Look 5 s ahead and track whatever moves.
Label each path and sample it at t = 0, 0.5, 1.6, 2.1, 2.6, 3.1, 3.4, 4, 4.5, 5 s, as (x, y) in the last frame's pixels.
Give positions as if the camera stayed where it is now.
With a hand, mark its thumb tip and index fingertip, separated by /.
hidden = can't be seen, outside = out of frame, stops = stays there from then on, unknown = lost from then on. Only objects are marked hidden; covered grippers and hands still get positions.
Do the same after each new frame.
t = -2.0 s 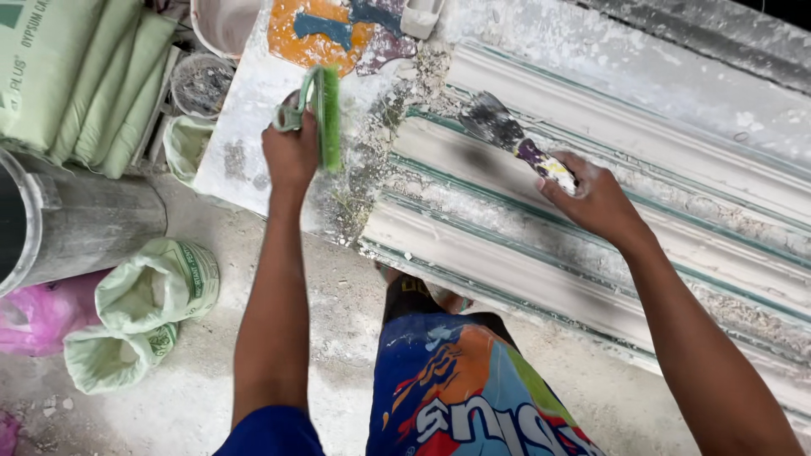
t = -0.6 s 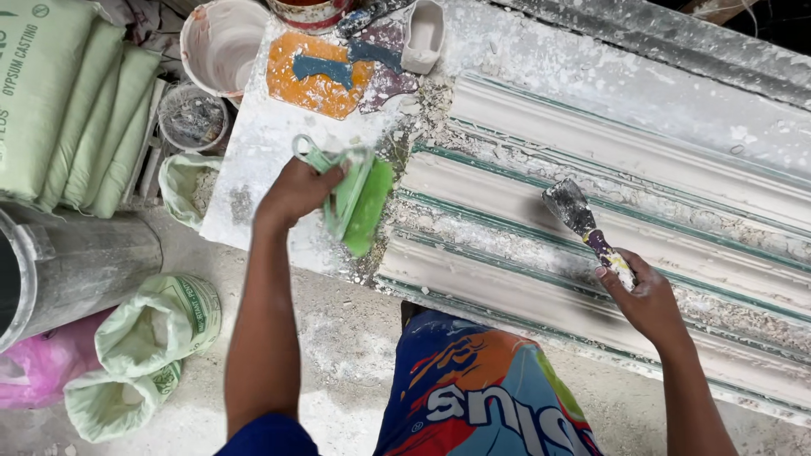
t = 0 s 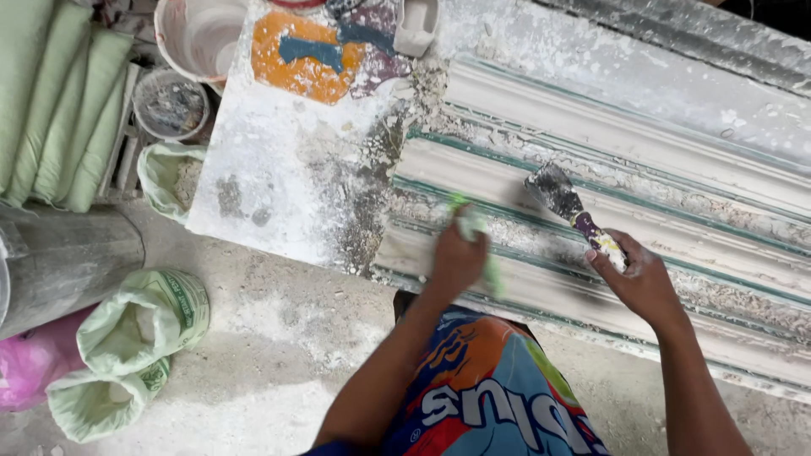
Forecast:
green hand brush: (475, 241) (496, 249) (476, 239) (400, 221) (361, 275) (499, 295) (443, 255) (487, 157) (417, 116) (436, 133)
putty knife with purple handle: (578, 217) (601, 224) (738, 259) (696, 244) (571, 208) (368, 186) (331, 180) stops
left hand: (472, 228)/(462, 203) (502, 243)/(483, 219) (477, 263)/(474, 269) (420, 254)/(408, 232) (392, 303)/(392, 283) (503, 314)/(498, 286) (447, 269)/(434, 245) (498, 175)/(490, 140) (424, 114)/(420, 120) (442, 135)/(436, 130)
right hand: (595, 255)/(598, 237) (617, 264)/(622, 243) (787, 302)/(778, 275) (732, 283)/(727, 258) (600, 242)/(594, 216) (412, 220)/(404, 186) (545, 201)/(543, 168) (687, 300)/(704, 283) (703, 262)/(721, 245) (747, 254)/(763, 249)

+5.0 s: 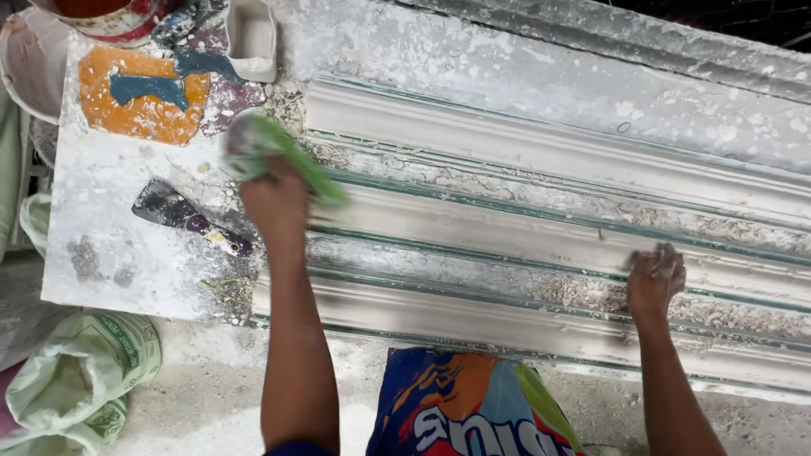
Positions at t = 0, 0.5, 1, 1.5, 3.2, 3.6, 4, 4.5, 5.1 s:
green hand brush: (286, 157) (470, 187) (702, 253) (725, 262) (660, 328) (343, 289) (656, 362) (531, 378) (689, 394)
left hand: (291, 160)/(290, 153) (457, 178)/(457, 176) (706, 239)/(680, 221) (723, 240)/(687, 220) (649, 326)/(633, 291) (336, 307)/(302, 340) (647, 360)/(622, 324) (538, 399)/(525, 383) (692, 421)/(667, 397)
right hand: (646, 249)/(666, 240) (697, 249)/(699, 234) (796, 248)/(781, 226) outside (750, 327)/(738, 307) (755, 351)/(744, 328) (713, 344)/(713, 317) (720, 352)/(705, 328) outside

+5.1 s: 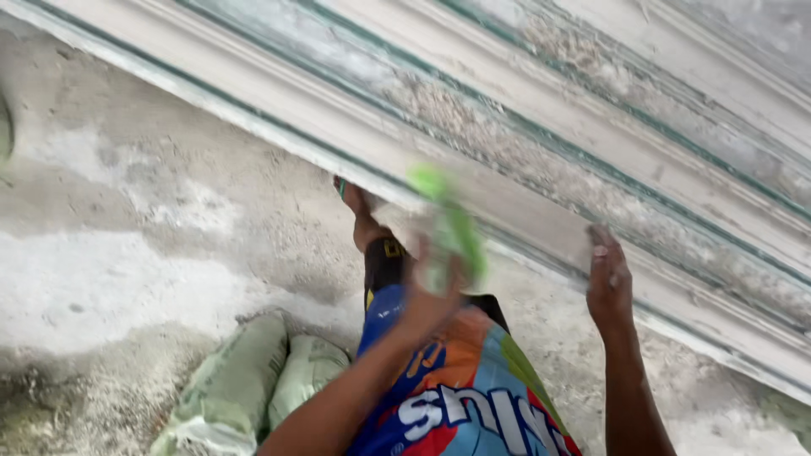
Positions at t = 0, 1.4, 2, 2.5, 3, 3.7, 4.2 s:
green hand brush: (449, 231) (609, 219) (571, 196) (552, 106) outside (580, 82) (643, 75)
left hand: (440, 260)/(425, 230) (594, 214)/(588, 165) (541, 181)/(543, 134) (548, 146)/(532, 98) outside/(422, 4) (585, 66)/(559, 50) (643, 102)/(637, 74)
right hand: (604, 248)/(597, 224) (683, 223)/(696, 206) (683, 232)/(701, 221) (678, 234)/(696, 222) (668, 228)/(688, 220) outside outside

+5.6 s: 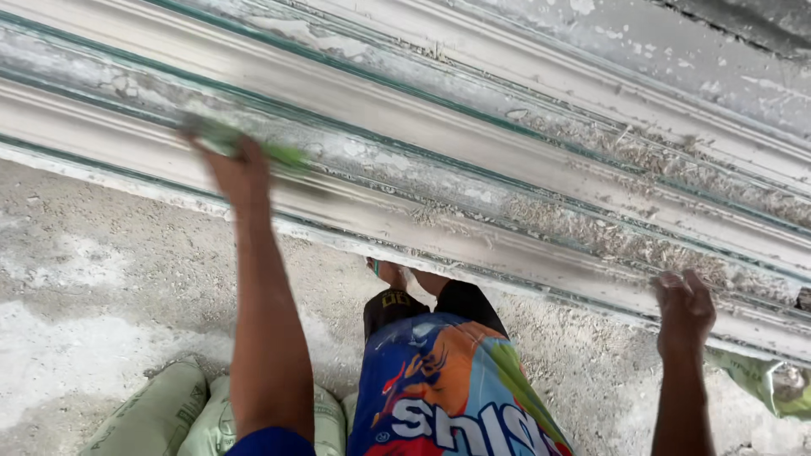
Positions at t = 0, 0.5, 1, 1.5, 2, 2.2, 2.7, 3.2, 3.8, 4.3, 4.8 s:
green hand brush: (247, 146) (348, 129) (493, 227) (306, 225) (317, 226) (493, 290) (432, 227) (562, 221) (639, 227) (741, 281) (643, 200)
left hand: (268, 142)/(229, 139) (332, 149)/(328, 154) (489, 212)/(475, 179) (317, 242)/(295, 225) (340, 237)/(289, 226) (491, 307)/(452, 290) (450, 231)/(422, 216) (550, 237)/(533, 229) (639, 228)/(607, 217) (756, 284)/(738, 238) (648, 192)/(622, 185)
right hand: (676, 282)/(684, 272) (641, 263)/(626, 263) (605, 233)/(598, 218) (598, 242)/(589, 224) (674, 285)/(677, 265) (704, 306)/(705, 286) (688, 310)/(694, 279) (735, 304)/(734, 283) (773, 302)/(773, 282) (796, 286)/(791, 265) outside

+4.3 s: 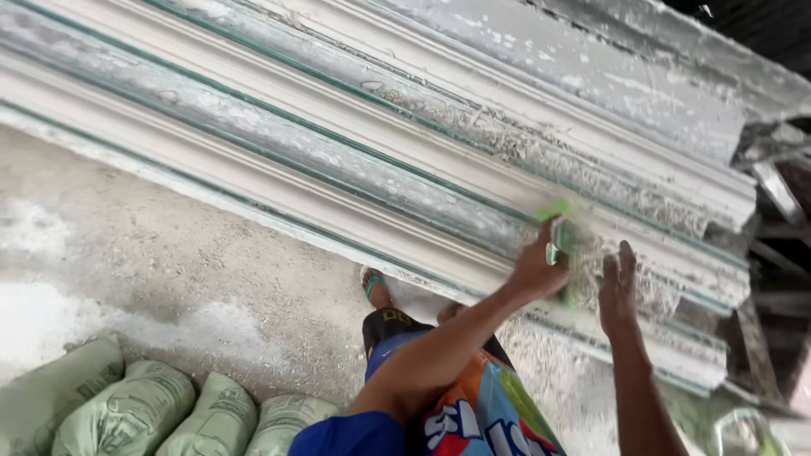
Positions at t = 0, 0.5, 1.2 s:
green hand brush: (560, 247) (498, 174) (288, 57)
left hand: (570, 249)/(560, 203) (494, 163)/(481, 160) (299, 61)/(279, 56)
right hand: (617, 257)/(628, 242) (682, 255)/(689, 236) (606, 223)/(629, 208)

